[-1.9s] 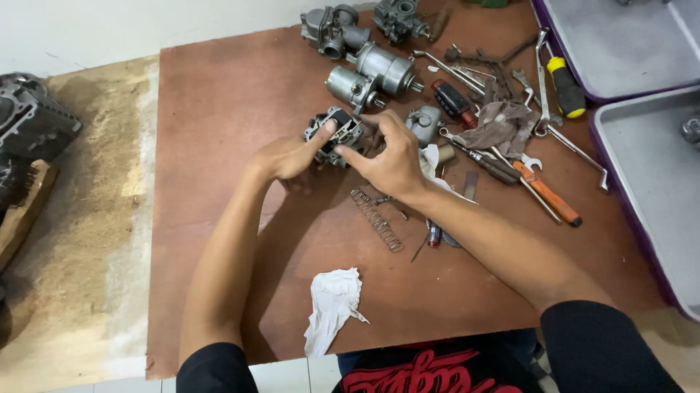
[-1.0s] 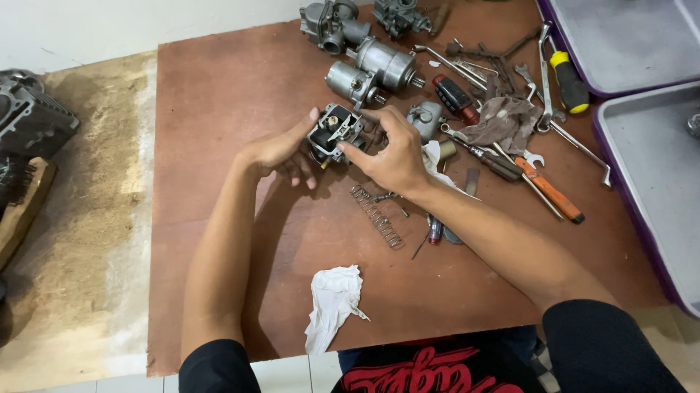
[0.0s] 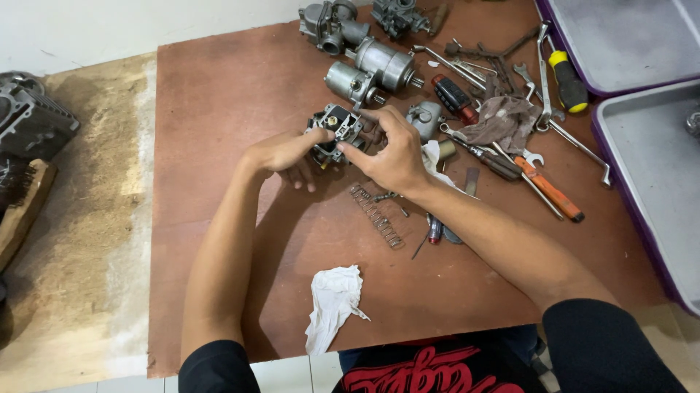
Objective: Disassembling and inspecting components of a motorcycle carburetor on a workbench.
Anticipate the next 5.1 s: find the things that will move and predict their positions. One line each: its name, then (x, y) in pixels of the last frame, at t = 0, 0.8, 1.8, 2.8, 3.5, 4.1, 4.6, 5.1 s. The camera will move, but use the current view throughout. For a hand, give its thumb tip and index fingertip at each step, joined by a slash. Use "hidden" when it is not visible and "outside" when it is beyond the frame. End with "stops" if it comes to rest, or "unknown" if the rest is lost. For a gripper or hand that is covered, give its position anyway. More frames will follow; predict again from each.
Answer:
left hand: (330, 138)/(319, 175) (346, 133)/(315, 163) (343, 143)/(320, 166) (339, 148)/(318, 168) (336, 150)/(320, 168) (339, 154)/(319, 169) (345, 151)/(322, 168) (339, 157)/(320, 170)
right hand: (338, 143)/(360, 110) (339, 144)/(359, 111) (362, 133)/(358, 123) (362, 139)/(360, 132) (363, 137)/(362, 128) (361, 139)/(362, 131) (357, 142)/(357, 135) (357, 143)/(356, 137)

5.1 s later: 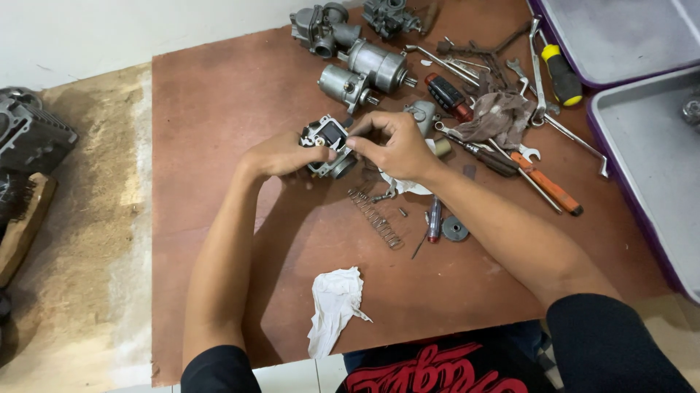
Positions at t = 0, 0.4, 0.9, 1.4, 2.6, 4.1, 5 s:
left hand: (333, 158)/(315, 171) (332, 154)/(315, 168) (338, 133)/(319, 156) (336, 132)/(316, 161) (344, 137)/(322, 159) (348, 131)/(315, 157) (347, 127)/(318, 156)
right hand: (349, 142)/(348, 137) (349, 140)/(350, 135) (333, 153)/(351, 114) (333, 153)/(350, 117) (332, 155)/(352, 125) (359, 117)/(370, 140) (355, 125)/(359, 128)

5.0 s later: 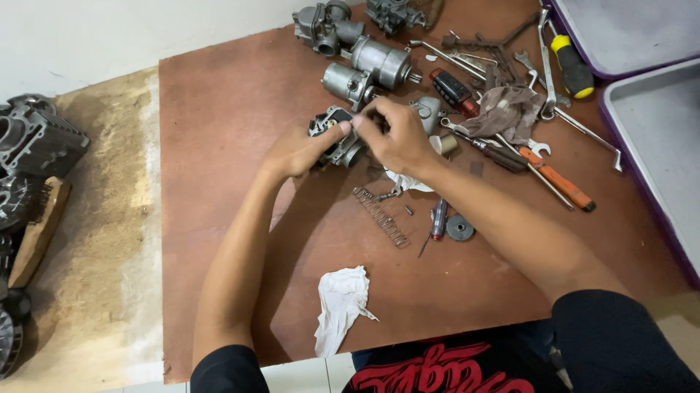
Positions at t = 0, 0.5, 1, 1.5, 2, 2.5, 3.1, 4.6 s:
open carburetor body with black float: (337, 134) (336, 135) (336, 134) (336, 135) (336, 131) (341, 128) stops
left hand: (347, 125)/(321, 155) (352, 126)/(323, 157) (349, 126)/(322, 154) (353, 128)/(325, 156) (331, 114)/(313, 142) (323, 104)/(321, 137) (313, 104)/(333, 157) (323, 104)/(329, 163)
right hand: (355, 122)/(360, 125) (335, 152)/(355, 120) (335, 147)/(354, 130) (335, 146)/(355, 127) (357, 130)/(356, 112) (365, 120)/(358, 104) (362, 134)/(371, 81) (353, 135)/(363, 102)

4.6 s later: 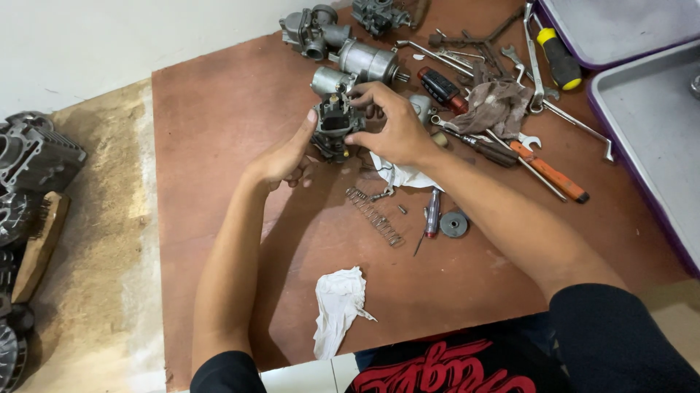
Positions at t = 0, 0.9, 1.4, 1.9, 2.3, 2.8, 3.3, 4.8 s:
left hand: (314, 107)/(324, 166) (323, 118)/(312, 158) (325, 130)/(315, 154) (327, 121)/(317, 154) (332, 120)/(316, 151) (328, 120)/(310, 166) (315, 116)/(306, 168) (333, 126)/(315, 163)
right hand: (346, 137)/(355, 104) (330, 146)/(339, 123) (325, 152)/(341, 109) (326, 153)/(344, 113) (331, 153)/(347, 113) (334, 156)/(344, 112) (340, 124)/(344, 115) (340, 147)/(350, 121)

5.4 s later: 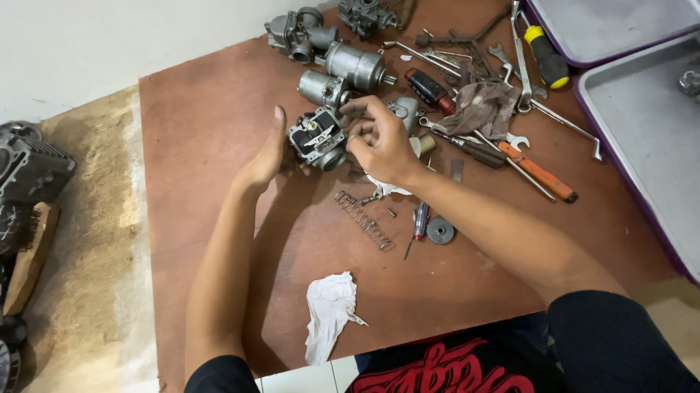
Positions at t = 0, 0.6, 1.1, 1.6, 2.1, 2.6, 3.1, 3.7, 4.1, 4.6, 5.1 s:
open carburetor body with black float: (317, 138) (318, 139) (317, 142) (318, 141) (317, 141) (322, 148) (321, 146) (323, 149) (327, 153) (320, 147) (323, 148)
long coil spring: (364, 221) (364, 221) (364, 221) (364, 221) (364, 221) (364, 221) (364, 221) (339, 233) (344, 220) stops
left hand: (275, 107)/(314, 144) (275, 116)/(302, 154) (275, 120)/(306, 154) (275, 118)/(320, 145) (275, 121)/(320, 131) (284, 127)/(301, 141) (284, 132)/(303, 161) (289, 137)/(301, 168) (293, 143)/(303, 170) (285, 138)/(305, 156) (283, 138)/(307, 152)
right hand: (353, 138)/(343, 111) (362, 132)/(334, 87) (360, 129)/(333, 85) (357, 131)/(329, 90) (368, 121)/(342, 86) (378, 190)/(371, 178) (387, 200)/(390, 183) (357, 260)/(367, 237) (413, 205)/(407, 191) (428, 168)/(427, 157) (418, 196)/(419, 176)

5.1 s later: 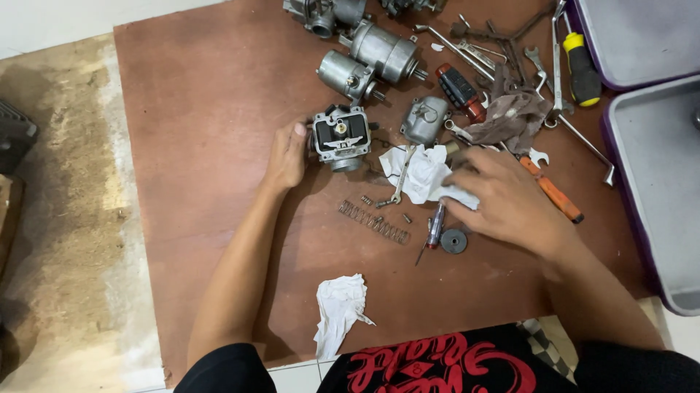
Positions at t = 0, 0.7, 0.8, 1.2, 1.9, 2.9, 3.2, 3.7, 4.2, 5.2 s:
thin metal float pin: hidden hidden hidden (415, 142) (386, 129) (351, 147) (353, 146) (351, 151) hidden hidden
left hand: (299, 124)/(321, 137) (297, 117)/(315, 151) stops
right hand: (447, 204)/(451, 184) (383, 183)/(391, 177) (387, 182)/(396, 177) (417, 134)/(415, 132) (403, 105)/(401, 105) (360, 145)/(364, 146) (364, 143)/(366, 144) (354, 153)/(357, 151) (382, 133)/(373, 118) (366, 160)/(369, 98)

